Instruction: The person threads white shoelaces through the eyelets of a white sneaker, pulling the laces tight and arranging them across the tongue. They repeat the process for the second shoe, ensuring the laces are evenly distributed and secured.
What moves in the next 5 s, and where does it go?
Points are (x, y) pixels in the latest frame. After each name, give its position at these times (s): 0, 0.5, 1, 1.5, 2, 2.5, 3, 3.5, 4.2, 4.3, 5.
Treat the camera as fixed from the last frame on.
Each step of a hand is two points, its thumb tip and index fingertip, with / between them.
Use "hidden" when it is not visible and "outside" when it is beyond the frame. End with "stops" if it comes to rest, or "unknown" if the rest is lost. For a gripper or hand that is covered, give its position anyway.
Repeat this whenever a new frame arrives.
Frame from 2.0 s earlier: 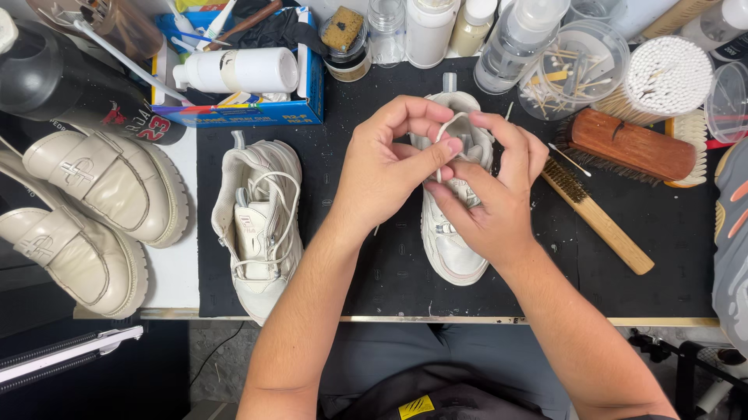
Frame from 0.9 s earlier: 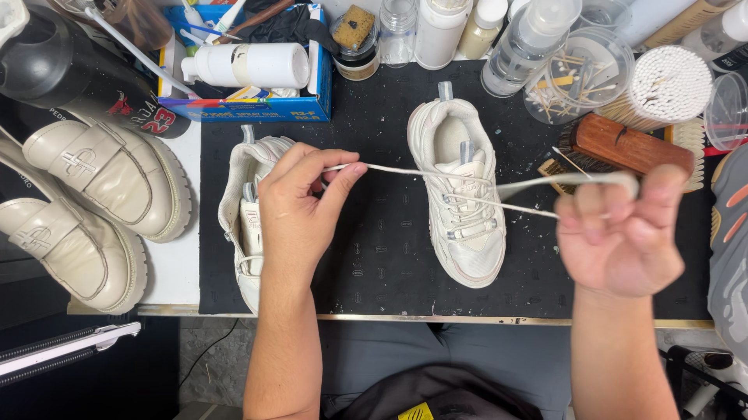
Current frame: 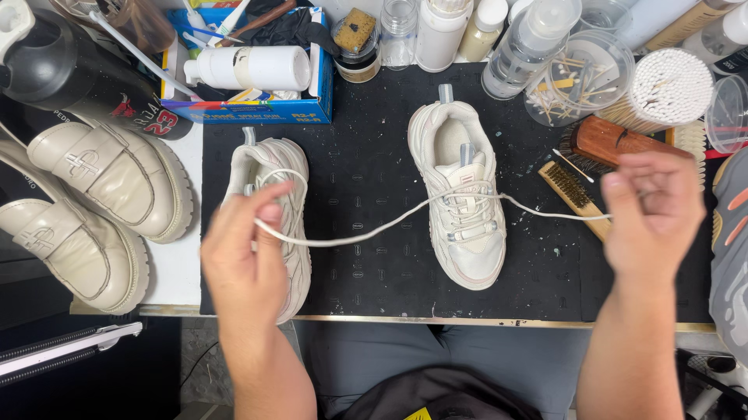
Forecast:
white shoelace: (463, 196) (446, 199) (457, 205) (455, 204) (459, 200) (462, 200) (466, 190) (459, 198) (476, 206) (488, 197) (489, 173)
left hand: (277, 203)/(285, 183) (372, 208)/(386, 200) (412, 203)/(409, 190) (421, 206)/(418, 195) (418, 214)/(411, 215) (440, 240)/(427, 225) (380, 160)/(389, 157) (393, 253)/(387, 242) (458, 222)/(455, 200) (475, 235)/(469, 201) (500, 153)/(505, 131)
right hand: (612, 174)/(632, 167) (473, 207)/(467, 190) (484, 208)/(488, 191) (484, 210)/(491, 189) (492, 195)/(503, 192) (502, 199)/(515, 190) (505, 204)/(511, 197) (497, 198)/(500, 189) (534, 220)/(542, 197) (535, 221)/(539, 192) (448, 191)/(464, 132)

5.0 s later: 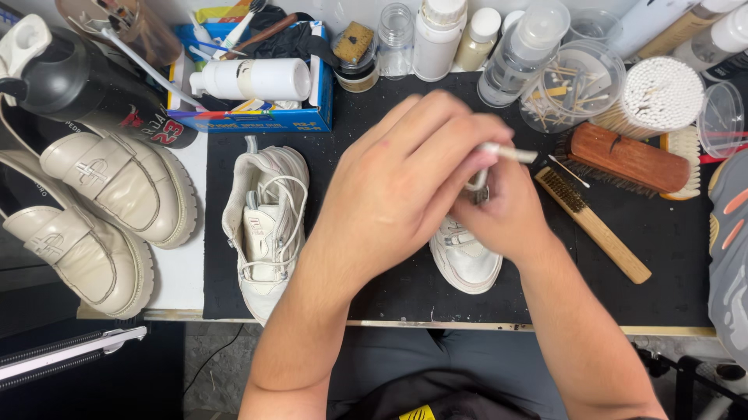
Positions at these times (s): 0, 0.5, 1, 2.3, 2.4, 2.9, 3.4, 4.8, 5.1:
white chunky sneaker: (465, 243) (465, 243) (465, 243) (465, 243) (465, 243) (465, 243) (444, 211) (269, 234) (269, 234)
white chunky sneaker: (267, 232) (267, 232) (267, 232) (267, 232) (267, 232) (267, 232) (269, 222) (379, 252) (403, 212)
white shoelace: (482, 177) (527, 164) (527, 123) (464, 207) (256, 255) stops
white shoelace: (283, 231) (283, 231) (283, 231) (283, 231) (283, 231) (283, 231) (283, 231) (310, 221) (362, 219)
left hand: (486, 158)/(490, 136) (472, 12)/outside (456, 9)/(470, 22) (458, 182)/(445, 169) (456, 179)/(446, 167) (441, 154)/(435, 147) (314, 244)/(227, 220) (324, 278)/(379, 251) (422, 259)/(355, 201)
right hand: (444, 195)/(459, 139) (535, 139)/(538, 113) (519, 150)/(520, 140) (469, 153)/(458, 147) (472, 163)/(459, 158) (469, 163)/(471, 156) (502, 159)/(484, 141) (458, 198)/(444, 147) (520, 199)/(503, 130)

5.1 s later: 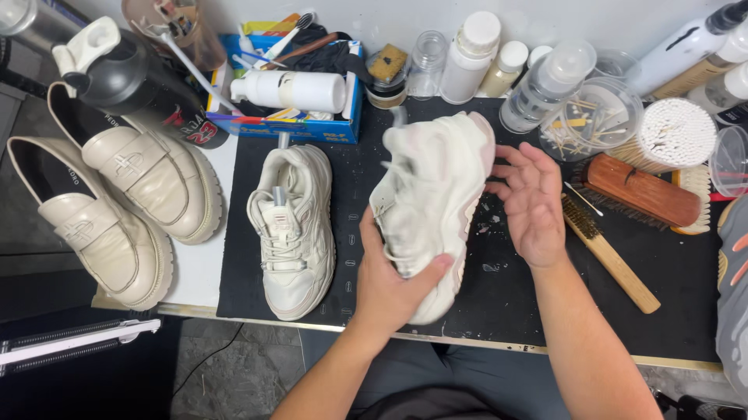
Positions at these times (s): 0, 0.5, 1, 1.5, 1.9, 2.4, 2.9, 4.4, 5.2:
white chunky sneaker: (430, 212) (459, 214) (470, 212) stops
white shoelace: (392, 216) (489, 201) (494, 209) (483, 216) (487, 214) (489, 215) (491, 215) (474, 244) (466, 237)
left hand: (441, 263)/(379, 205) (458, 241)/(446, 203) (442, 247)/(436, 238) (442, 245)/(434, 239) (451, 245)/(440, 242) (461, 249)/(450, 239) (489, 239)/(465, 198) (427, 226)/(408, 211) (395, 246)/(389, 244)
right hand: (539, 211)/(523, 149) (492, 193)/(490, 186) (490, 227)/(493, 212) (477, 233)/(489, 224) (503, 219)/(522, 216) (486, 223)/(495, 219) (496, 239)/(479, 226) (493, 210)/(505, 182) (497, 205)/(514, 185)

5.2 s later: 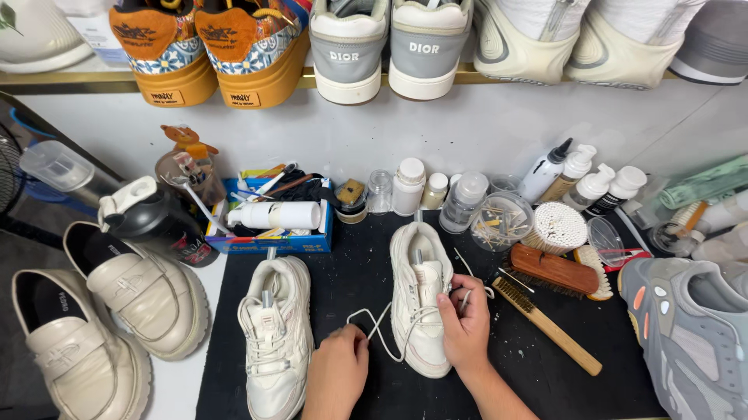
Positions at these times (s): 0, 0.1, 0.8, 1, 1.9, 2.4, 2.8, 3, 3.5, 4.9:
white shoelace: (415, 315) (423, 313) (431, 315) (428, 314) (411, 316) (420, 313) (421, 316) (420, 317) (420, 317) (458, 320)
left hand: (364, 339)/(359, 339) (373, 347)/(368, 341) (392, 322)/(392, 302) (386, 341)/(386, 321) (377, 318)/(380, 307) (402, 312)/(400, 298) (405, 313)/(403, 300) (407, 316)/(407, 303) (414, 315)/(417, 286) (428, 329)/(428, 310)
right hand: (440, 296)/(450, 279) (444, 292)/(453, 276) (472, 294)/(479, 279) (475, 297)/(488, 281) (419, 320)/(417, 303) (438, 324)/(436, 314) (434, 318)/(436, 314) (432, 312)/(428, 301) (423, 318)/(417, 306) (509, 309)/(506, 301)

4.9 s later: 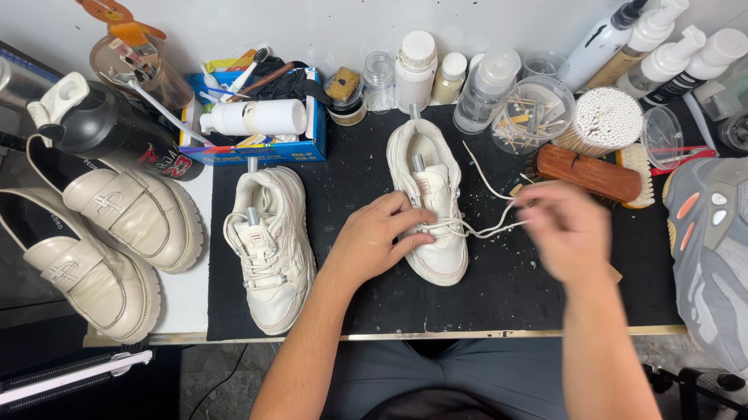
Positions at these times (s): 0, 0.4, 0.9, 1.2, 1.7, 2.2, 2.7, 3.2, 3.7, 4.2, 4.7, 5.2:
white shoelace: (467, 229) (449, 220) (444, 216) (450, 215) (458, 212) (447, 221) (444, 219) (396, 226) (398, 239) (378, 219) (468, 237) (463, 250)
left hand: (431, 242)/(431, 220) (421, 233)/(426, 217) (418, 226)/(417, 215) (443, 256)/(426, 213) (443, 250)/(434, 214) (428, 221)/(421, 214) (424, 223)/(418, 205) (278, 251)/(268, 230) (347, 237)/(340, 222) (311, 168)/(299, 159) (442, 269)/(448, 257) (401, 275)/(398, 263)
right hand: (529, 212)/(526, 203) (465, 226)/(460, 212) (475, 202)/(479, 199) (482, 199)/(484, 196) (483, 194)/(485, 189) (456, 228)/(458, 207) (463, 230)/(458, 220) (512, 203)/(508, 186) (458, 255)/(459, 230) (374, 335)/(367, 322) (523, 186)/(508, 164) (579, 166)/(587, 151)

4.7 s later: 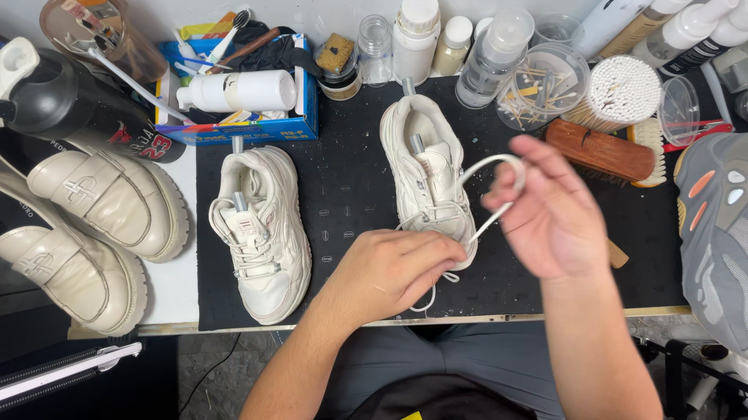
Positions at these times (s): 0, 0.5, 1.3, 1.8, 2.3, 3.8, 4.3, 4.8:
white shoelace: (477, 231) (469, 242) (456, 230) (455, 226) (454, 227) (424, 209) (458, 215) (440, 204)
left hand: (448, 266)/(454, 253) (402, 269)/(400, 256) (447, 201)/(447, 186) (450, 206)/(449, 192) (448, 206)/(450, 195) (296, 142)/(236, 96) (448, 206)/(448, 197) (427, 135)/(427, 134)
right hand: (539, 174)/(523, 149) (597, 151)/(607, 134) (474, 206)/(478, 196) (468, 204)/(472, 196) (466, 205)/(469, 201) (469, 201)/(467, 194) (466, 206)/(471, 193) (467, 210)/(464, 188)

